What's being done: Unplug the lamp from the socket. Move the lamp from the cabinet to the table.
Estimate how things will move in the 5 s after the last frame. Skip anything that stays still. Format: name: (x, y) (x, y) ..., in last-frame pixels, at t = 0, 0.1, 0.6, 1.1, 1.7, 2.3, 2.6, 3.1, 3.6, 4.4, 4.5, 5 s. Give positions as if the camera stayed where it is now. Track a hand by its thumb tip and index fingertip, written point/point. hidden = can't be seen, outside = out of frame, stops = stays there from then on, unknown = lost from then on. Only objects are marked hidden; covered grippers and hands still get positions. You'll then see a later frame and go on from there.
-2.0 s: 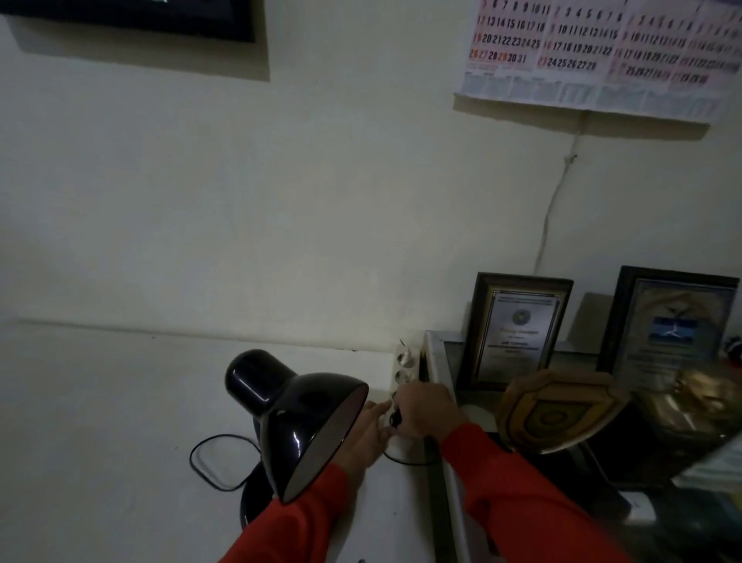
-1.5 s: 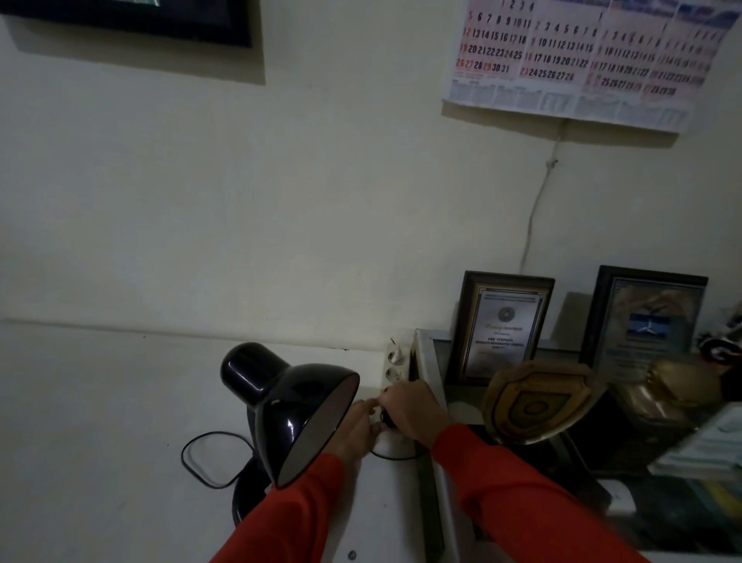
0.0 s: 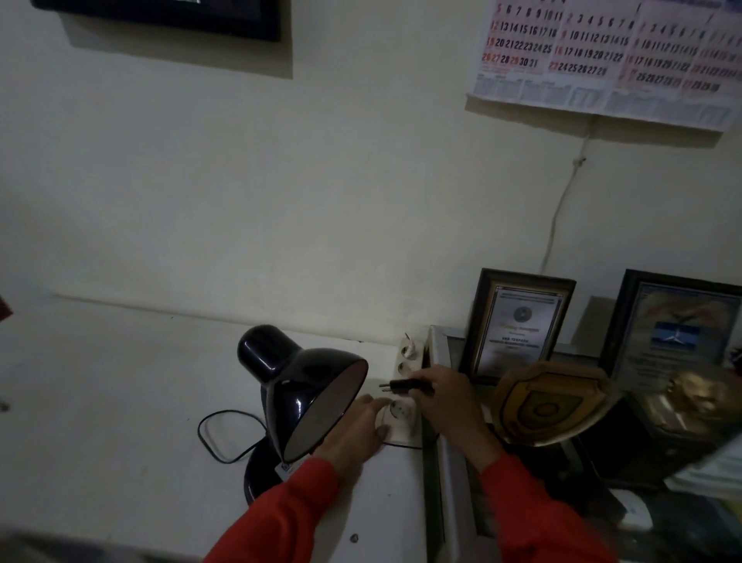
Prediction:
black desk lamp: (297, 403) (297, 403) (297, 403) (294, 410) (287, 412) (295, 392) (303, 384) (364, 483) outside hidden hidden hidden
black lamp plug with cord: (406, 385) (406, 390) (403, 402) (403, 396) (413, 402) (404, 422) (425, 445) outside hidden hidden hidden hidden
left hand: (387, 422)/(389, 393) (381, 429)/(387, 403) (281, 451)/(295, 458) (270, 375)/(287, 354) (261, 374)/(295, 383) (273, 369)/(292, 381) (291, 369)/(293, 366) (336, 465)/(360, 448) unknown
right hand: (412, 388)/(407, 375) (411, 396)/(409, 380) (410, 414)/(405, 401) (411, 408)/(410, 401) (421, 416)/(417, 399) (401, 434)/(398, 418) (413, 465)/(420, 434) outside unknown

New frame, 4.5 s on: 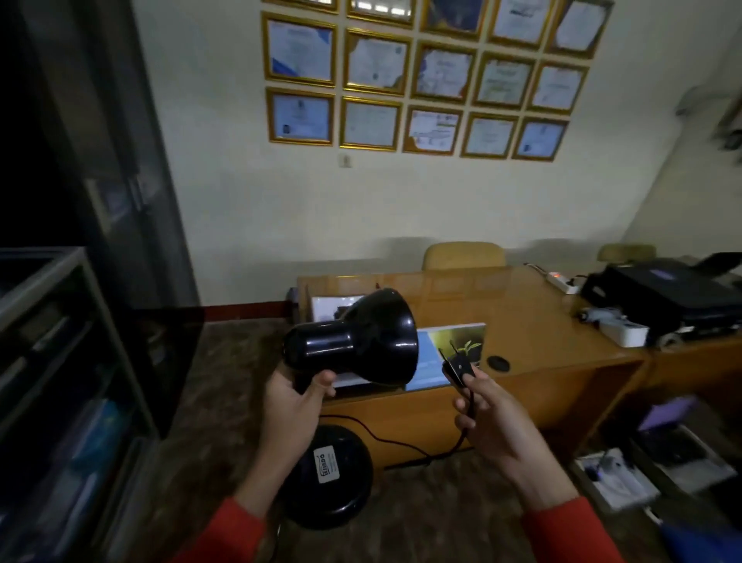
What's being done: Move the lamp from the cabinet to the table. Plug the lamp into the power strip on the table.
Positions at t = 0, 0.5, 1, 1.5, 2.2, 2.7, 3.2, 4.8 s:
black desk lamp: (339, 367) (485, 305) (583, 274) (601, 259) (585, 265) (587, 268) (572, 277) (557, 288)
black lamp plug with cord: (458, 368) (568, 336) (638, 303) (643, 286) (622, 269) (609, 275) (603, 280) (583, 274)
left hand: (339, 367)/(330, 374) (494, 295)/(482, 296) (601, 266)/(576, 267) (617, 250)/(593, 253) (594, 265)/(584, 255) (599, 271)/(595, 255) (587, 279)/(576, 267) (563, 293)/(553, 291)
right hand: (457, 377)/(455, 367) (576, 333)/(574, 327) (653, 298)/(643, 292) (654, 277)/(647, 274) (636, 261)/(630, 258) (626, 267)/(624, 263) (620, 273)/(617, 269) (599, 263)/(595, 262)

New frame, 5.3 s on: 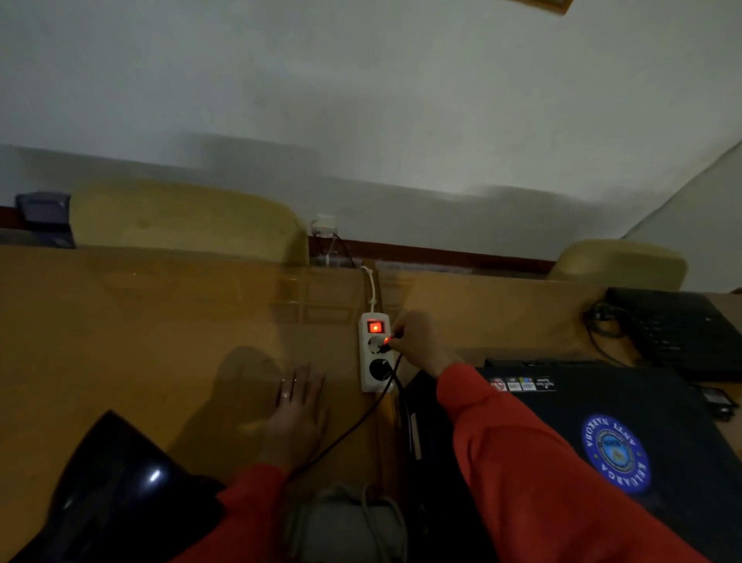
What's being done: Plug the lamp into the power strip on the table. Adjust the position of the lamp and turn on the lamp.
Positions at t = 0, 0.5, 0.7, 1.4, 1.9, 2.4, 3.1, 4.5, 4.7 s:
black desk lamp: (116, 511) (116, 511) (116, 511) (116, 511) (157, 483) (199, 467) (243, 519) outside outside
black lamp plug with cord: (393, 338) (383, 343) (381, 344) (372, 350) (369, 355) stops
left hand: (323, 404)/(318, 372) (321, 411)/(316, 387) (322, 409)/(317, 379) (289, 443)/(298, 415) outside/(223, 552) outside outside outside outside
right hand: (390, 337)/(397, 339) (377, 336)/(384, 343) (375, 345)/(385, 342) (358, 358)/(361, 339) (255, 530)/(253, 507) outside/(208, 516) outside outside outside

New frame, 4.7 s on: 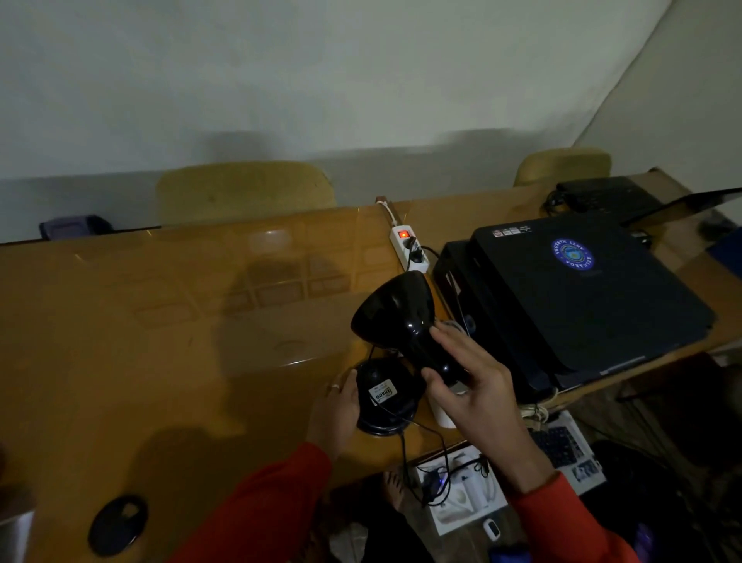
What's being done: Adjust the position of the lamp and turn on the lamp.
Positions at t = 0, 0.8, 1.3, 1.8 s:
left hand: (347, 407)/(353, 374) (355, 412)/(370, 367) (354, 409)/(367, 365) (351, 403)/(359, 377)
right hand: (422, 371)/(430, 326) (406, 358)/(423, 314) (412, 362)/(427, 316) (406, 365)/(418, 318)

